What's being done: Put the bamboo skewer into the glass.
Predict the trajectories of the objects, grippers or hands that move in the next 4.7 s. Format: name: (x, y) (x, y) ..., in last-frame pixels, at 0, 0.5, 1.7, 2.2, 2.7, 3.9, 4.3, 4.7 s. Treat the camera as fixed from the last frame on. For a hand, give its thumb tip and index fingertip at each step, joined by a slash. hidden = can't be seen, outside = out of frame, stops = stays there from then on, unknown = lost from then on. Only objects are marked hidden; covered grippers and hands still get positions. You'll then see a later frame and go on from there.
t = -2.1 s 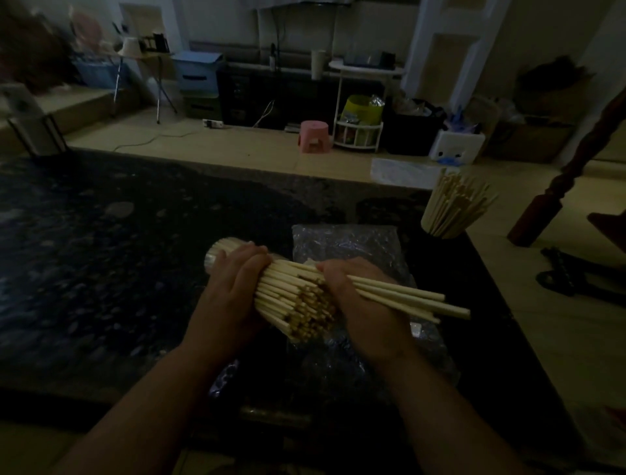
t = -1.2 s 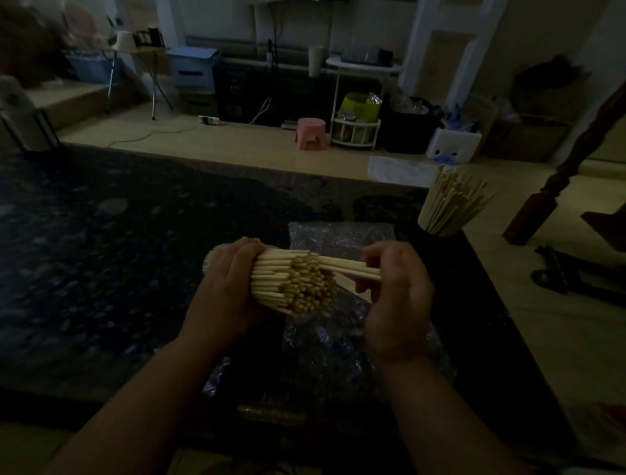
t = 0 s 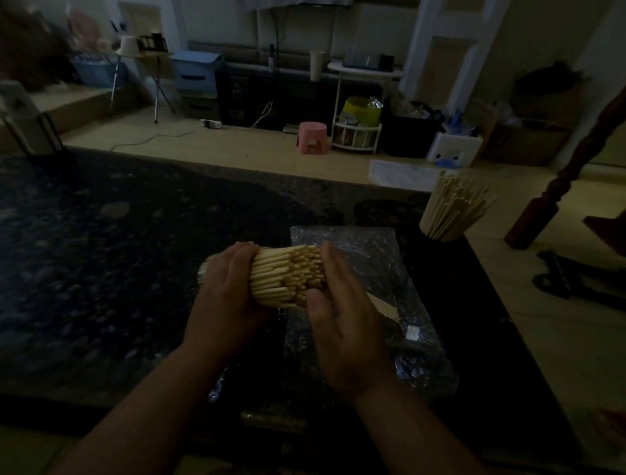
glass filled with bamboo skewers: (260, 275) (273, 275) (266, 261) (267, 261) (271, 262) (269, 262) (262, 260) (268, 265)
small bunch of bamboo skewers: (379, 307) (379, 307) (379, 307) (327, 280) (338, 288) (339, 291) (330, 314) (375, 334)
clear plastic film bag: (366, 298) (366, 298) (366, 298) (353, 284) (362, 288) (367, 287) (361, 280) (360, 289)
left hand: (276, 309)/(256, 250) (284, 304)/(262, 243) (283, 288)/(257, 239) (285, 287)/(257, 238) (289, 289)/(263, 242) (289, 291)/(258, 243) stops
right hand: (312, 287)/(329, 240) (364, 289)/(356, 291) (343, 293)/(359, 269) (339, 293)/(348, 279) (343, 292)/(353, 287) (340, 293)/(342, 289) (335, 324)/(332, 319) (366, 339)/(381, 337)

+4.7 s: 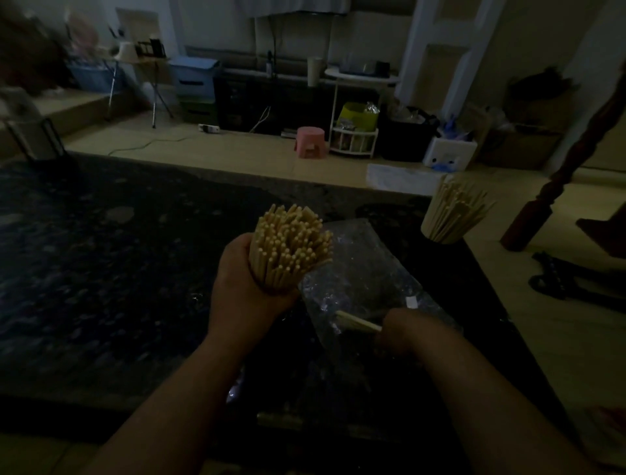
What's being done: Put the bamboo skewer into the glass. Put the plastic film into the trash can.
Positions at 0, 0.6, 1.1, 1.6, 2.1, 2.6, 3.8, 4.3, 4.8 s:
glass filled with bamboo skewers: (280, 267) (269, 270) (265, 273) (268, 287) (274, 293) (287, 295) (278, 279) (248, 248) (319, 252)
small bunch of bamboo skewers: (389, 331) (394, 333) (379, 307) (395, 275) (373, 279) (353, 285) hidden hidden hidden
left hand: (299, 292)/(267, 245) (286, 296)/(257, 247) (286, 293)/(266, 260) (284, 307)/(263, 255) (289, 309)/(273, 260) (303, 314)/(289, 261) (290, 309)/(272, 254) (281, 269)/(239, 232) (343, 284)/(302, 214)
right hand: (373, 339)/(387, 337) (364, 336)/(377, 335) (358, 292)/(372, 306) (365, 238)/(346, 251) (340, 251)/(321, 267) (315, 279)/(324, 243) (312, 280)/(325, 235) (316, 295)/(323, 260) (290, 292)/(318, 253)

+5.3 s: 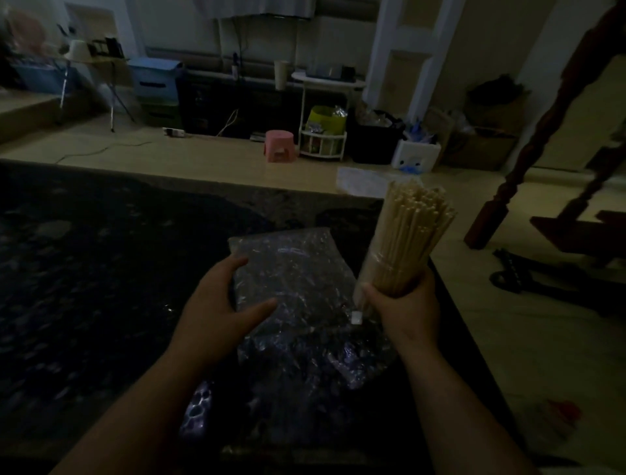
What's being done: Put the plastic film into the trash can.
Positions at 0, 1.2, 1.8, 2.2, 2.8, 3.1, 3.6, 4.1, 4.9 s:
glass filled with bamboo skewers: (397, 253) (428, 283) stops
clear plastic film bag: (303, 296) (310, 301) (273, 323) (269, 318) (270, 276) (269, 306) (252, 258) (324, 265) hidden
left hand: (275, 301)/(249, 250) (255, 315)/(259, 289) (227, 332)/(231, 318) (207, 303)/(211, 287) (204, 277)/(186, 272) (228, 326)/(216, 305) (215, 305)/(191, 285) (226, 298)/(226, 292) (399, 298)/(379, 281)
right hand: (363, 284)/(410, 259) (379, 319)/(372, 329) (343, 347)/(341, 304) (327, 345)/(348, 288) (330, 312)/(329, 337) (324, 335)/(341, 328) (305, 311)/(294, 329) (329, 298)/(326, 296) (582, 352)/(588, 377)

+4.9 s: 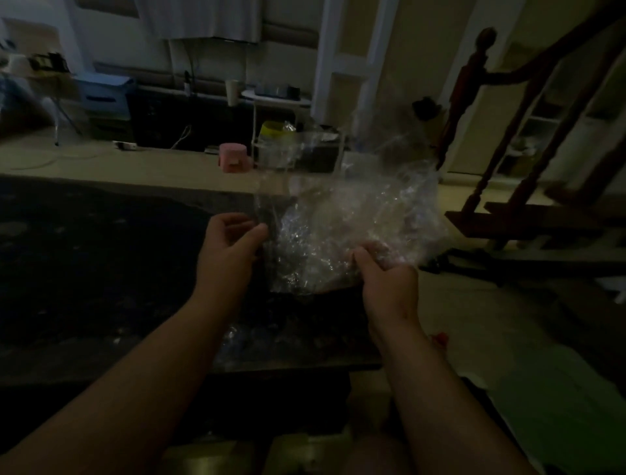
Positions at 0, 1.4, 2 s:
clear plastic film bag: (347, 214) (546, 406) (554, 444)
left hand: (261, 223)/(250, 215) (459, 320)/(443, 309) (487, 312)/(470, 300)
right hand: (357, 247)/(354, 255) (515, 445)/(533, 435) (599, 407)/(603, 393)

